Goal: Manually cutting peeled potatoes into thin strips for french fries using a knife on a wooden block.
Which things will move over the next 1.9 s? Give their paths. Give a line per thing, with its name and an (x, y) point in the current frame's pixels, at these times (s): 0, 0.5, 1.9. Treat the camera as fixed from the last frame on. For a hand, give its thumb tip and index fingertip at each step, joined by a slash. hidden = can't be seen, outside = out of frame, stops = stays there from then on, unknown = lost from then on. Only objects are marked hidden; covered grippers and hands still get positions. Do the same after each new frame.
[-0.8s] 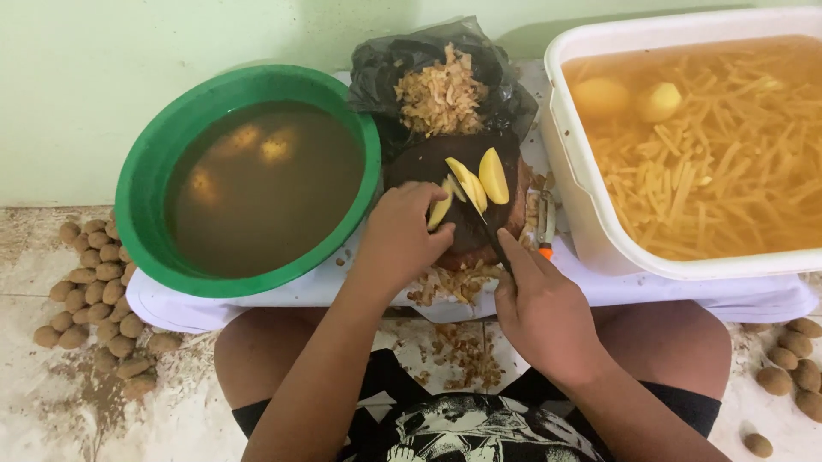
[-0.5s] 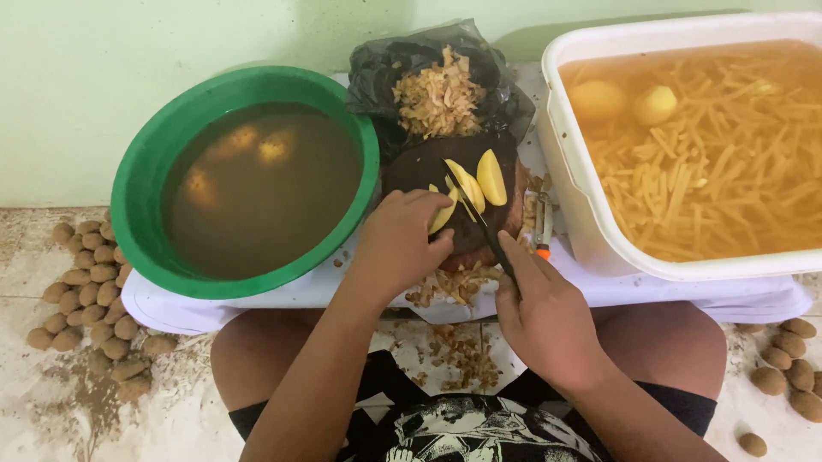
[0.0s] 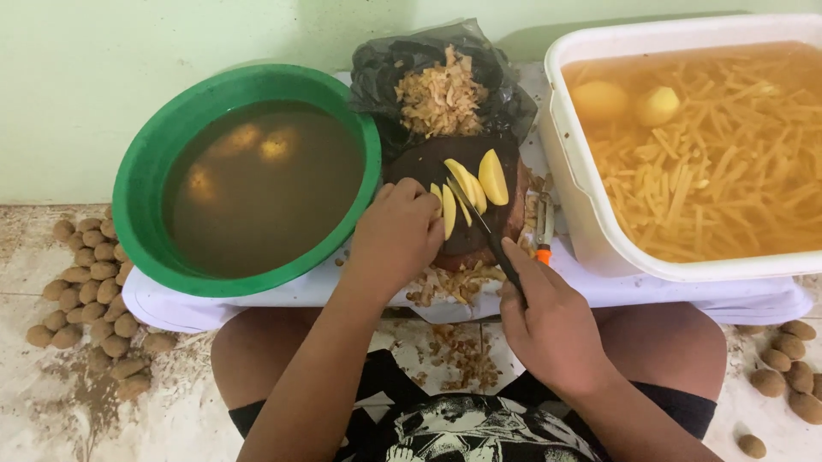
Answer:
black-handled knife: (489, 236) (488, 246) (464, 244)
right hand: (510, 292)/(508, 242) (509, 303)/(508, 254) (487, 307)/(485, 257)

